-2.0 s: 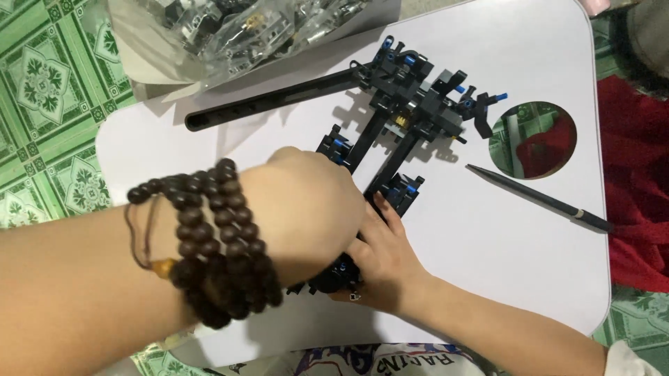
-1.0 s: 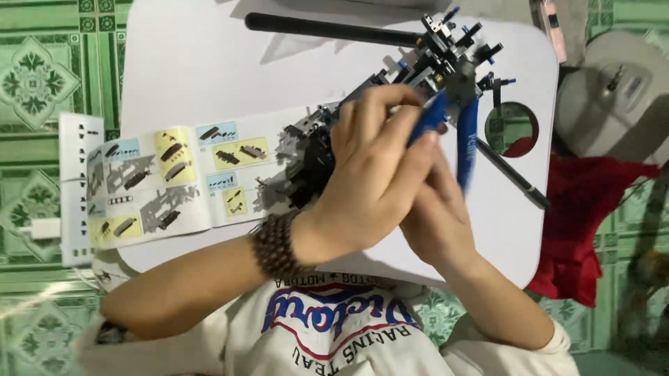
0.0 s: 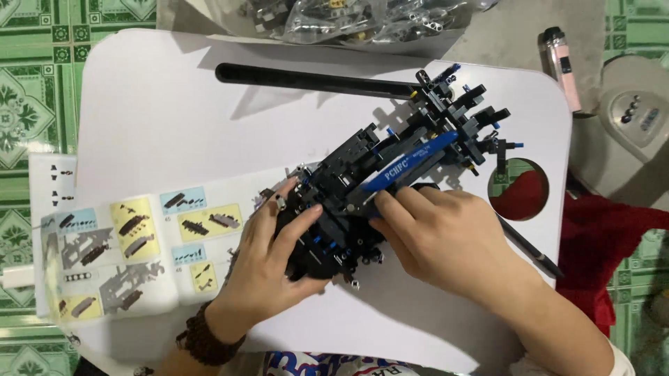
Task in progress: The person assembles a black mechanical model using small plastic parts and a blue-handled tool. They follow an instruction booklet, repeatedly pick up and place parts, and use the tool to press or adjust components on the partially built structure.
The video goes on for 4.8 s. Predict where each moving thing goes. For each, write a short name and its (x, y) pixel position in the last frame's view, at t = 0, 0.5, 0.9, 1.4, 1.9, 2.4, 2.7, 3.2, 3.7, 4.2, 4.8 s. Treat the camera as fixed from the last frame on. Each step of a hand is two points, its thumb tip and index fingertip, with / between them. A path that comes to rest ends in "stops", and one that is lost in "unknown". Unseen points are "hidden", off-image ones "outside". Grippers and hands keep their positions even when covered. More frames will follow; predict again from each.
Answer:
black mechanical model chassis: (387, 170) (387, 178) (390, 175) (385, 180) (387, 175) (388, 182) (384, 180) (386, 181) (386, 182) (385, 182) (391, 185)
blue-handled cutting pliers: (395, 183) (395, 189) (400, 195) (437, 193) (388, 208) (420, 189) (409, 187) (414, 186) (412, 188) (413, 191) (423, 193)
black curved subassembly with silver tips: (317, 260) (322, 259) (324, 258) (323, 264) (327, 260) (320, 272) (320, 274) (322, 274) (323, 274) (322, 275) (327, 277)
left hand: (329, 281)/(320, 208) (328, 271)/(326, 207) (329, 273)/(326, 206) (332, 274)/(325, 209) (333, 273)/(317, 211) (329, 291)/(322, 219) (340, 288)/(323, 225) (345, 293)/(323, 223) (347, 293)/(324, 222) (349, 293)/(322, 219) (349, 294)/(326, 223)
right hand: (384, 214)/(386, 197) (382, 221)/(385, 200) (388, 220)/(390, 201) (430, 172)/(419, 169) (386, 175)/(397, 182) (373, 175)/(394, 183) (384, 178)/(388, 185) (384, 178)/(391, 183) (383, 182)/(391, 190) (391, 181)/(397, 194) (394, 185)/(401, 197)

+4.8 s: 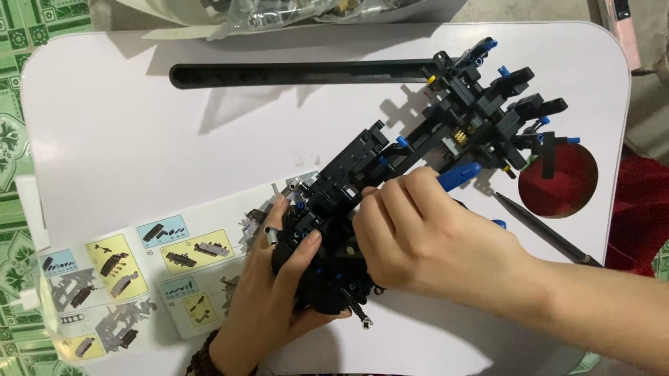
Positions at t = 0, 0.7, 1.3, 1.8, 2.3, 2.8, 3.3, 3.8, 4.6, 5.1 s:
blue-handled cutting pliers: (434, 201) (440, 202) (444, 206) (445, 209) (446, 211) (447, 213) (451, 215) (445, 212) (436, 189) (442, 189)
left hand: (352, 309)/(318, 235) (353, 310)/(322, 234) (354, 311)/(320, 234) (354, 311)/(322, 234) (355, 310)/(323, 232) (358, 308)/(323, 233) (355, 312)/(322, 233) (355, 309)/(322, 232) (359, 305)/(323, 226) (324, 303)/(325, 228)
right hand: (395, 191)/(406, 206) (394, 188)/(411, 207) (401, 188)/(415, 208) (396, 183)/(414, 206) (397, 187)/(415, 214) (400, 186)/(418, 217) (398, 186)/(420, 220) (390, 182)/(414, 204) (397, 184)/(403, 199) (401, 186)/(409, 199)

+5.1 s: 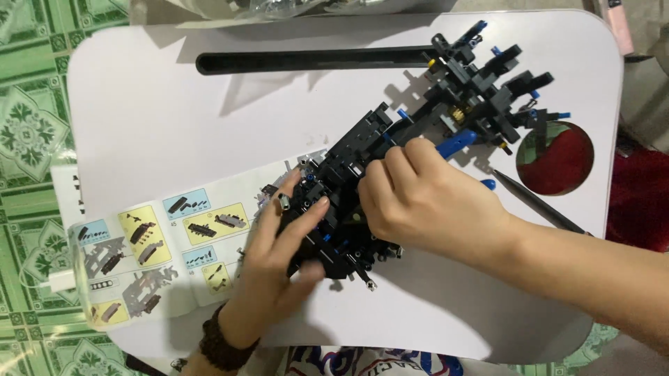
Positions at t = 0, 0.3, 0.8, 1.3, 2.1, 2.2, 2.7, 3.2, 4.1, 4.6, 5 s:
black mechanical model chassis: (397, 148) (401, 150) (406, 153) (407, 148) (417, 151) (419, 151) (420, 166) (468, 224) (421, 150) (417, 150) (423, 153)
blue-handled cutting pliers: (434, 167) (435, 167) (435, 167) (433, 157) (432, 151) (444, 161) (553, 209) (292, 254) (282, 241) (287, 238) (308, 232)
black curved subassembly with silver tips: (332, 259) (331, 271) (340, 276) (348, 273) (350, 271) (346, 267) (348, 269) (345, 262) (340, 251) stops
left hand: (324, 263)/(328, 203) (309, 227)/(319, 196) (314, 228)/(310, 233) (313, 237)/(315, 224) (321, 246)/(328, 228) (321, 240)/(330, 224) (328, 238)/(331, 228) (313, 312)/(279, 211) (267, 276)/(268, 190) (272, 274)/(258, 189) (277, 263)/(264, 246)
right hand: (397, 165)/(404, 178) (398, 170)/(408, 179) (403, 173)/(408, 184) (391, 171)/(401, 180) (388, 176)/(398, 181) (398, 170)/(410, 178) (474, 178)/(477, 185) (319, 347)/(312, 228) (380, 243)/(361, 213) (374, 249)/(357, 212) (376, 246)/(359, 207)

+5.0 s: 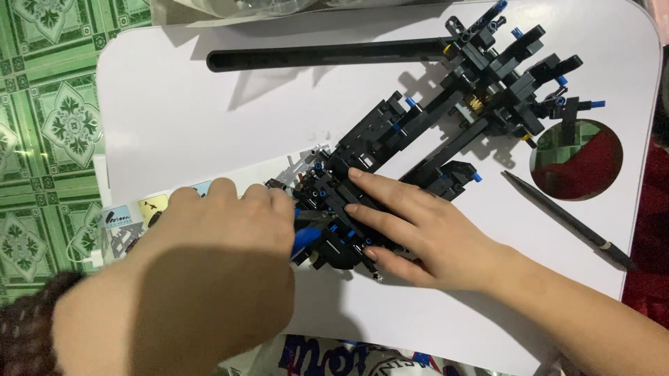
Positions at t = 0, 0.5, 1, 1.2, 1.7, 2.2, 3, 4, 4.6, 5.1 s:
black mechanical model chassis: (416, 153) (419, 154) (417, 154) (418, 153) (421, 156) (395, 180) stops
blue-handled cutting pliers: (299, 233) (307, 236) (304, 239) (305, 236) (275, 261) (260, 304) (285, 290) (297, 293) stops
black curved subassembly with silver tips: (337, 251) (339, 251) (337, 254) (336, 252) (335, 253) (334, 262) (333, 262) (336, 258) (335, 262) (337, 264)
left hand: (265, 264)/(256, 246) (272, 253)/(265, 193) (258, 225)/(259, 187) (267, 229)/(271, 177) (232, 243)/(256, 189) (244, 257)/(261, 215) (282, 300)/(271, 226) (277, 297)/(266, 284) stops

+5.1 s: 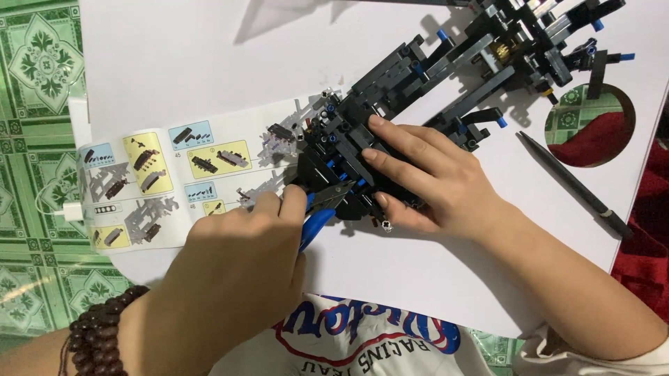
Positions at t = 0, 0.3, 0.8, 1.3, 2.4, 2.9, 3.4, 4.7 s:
black mechanical model chassis: (435, 99) (434, 100) (434, 95) (457, 84) (457, 65) stops
blue-handled cutting pliers: (314, 211) (315, 212) (315, 215) (284, 241) (217, 154) stops
black curved subassembly with silver tips: (348, 204) (349, 205) (353, 207) hidden (248, 276) (224, 283) (247, 307) (265, 303)
small black connector with blue pin: hidden hidden hidden hidden (294, 222) (283, 257) (270, 308) (279, 313)
left hand: (287, 235)/(277, 218) (287, 236)/(283, 224) (291, 249)/(285, 219) (261, 286)/(270, 228) (249, 292)/(244, 273) (204, 265)/(231, 251) (247, 307)/(251, 271) (271, 306)/(268, 274)
right hand: (376, 193)/(367, 153) (379, 192)/(370, 153) (386, 191)/(375, 153) (401, 185)/(392, 138) (301, 222)/(297, 213) (295, 262)/(276, 252) (282, 324)/(272, 321) (295, 330)/(288, 327)

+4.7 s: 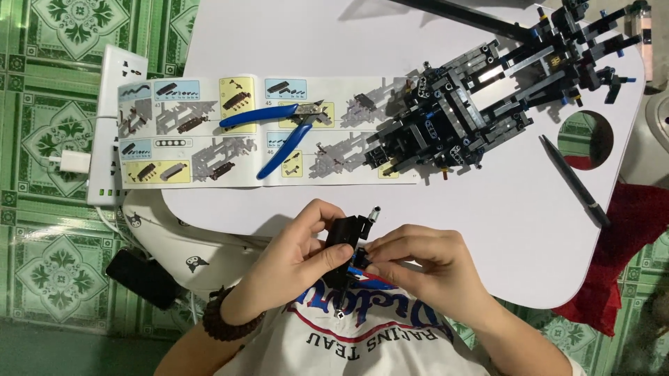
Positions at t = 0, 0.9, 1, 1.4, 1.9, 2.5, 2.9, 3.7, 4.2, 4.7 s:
black mechanical model chassis: (491, 92) (491, 92) (491, 92) (491, 92) (491, 92) (491, 92) (491, 92) (491, 92) (491, 92) (495, 108)
black curved subassembly with silver tips: (342, 251) (366, 255) (370, 255) (376, 253) (378, 248) (375, 248) (379, 251) (382, 244) (370, 186) (404, 197)
small black connector with blue pin: (362, 257) (384, 263) (389, 262) (391, 253) (398, 248) (393, 247) (391, 255) (390, 253) (376, 189) (416, 192)
left hand: (349, 253)/(346, 226) (366, 255)/(369, 231) (370, 258)/(373, 227) (375, 255)/(372, 221) (376, 246)/(374, 213) (374, 251)/(376, 222) (375, 255)/(379, 225) (381, 254)/(379, 224) (357, 179)/(339, 137) (489, 135)/(517, 122)
right hand: (374, 272)/(373, 267) (387, 275)/(384, 266) (388, 273)/(392, 263) (397, 265)/(396, 249) (409, 253)/(397, 241) (401, 255)/(397, 252) (399, 256)/(397, 251) (394, 254)/(397, 259) (486, 178)/(524, 141) (460, 190)/(531, 129)

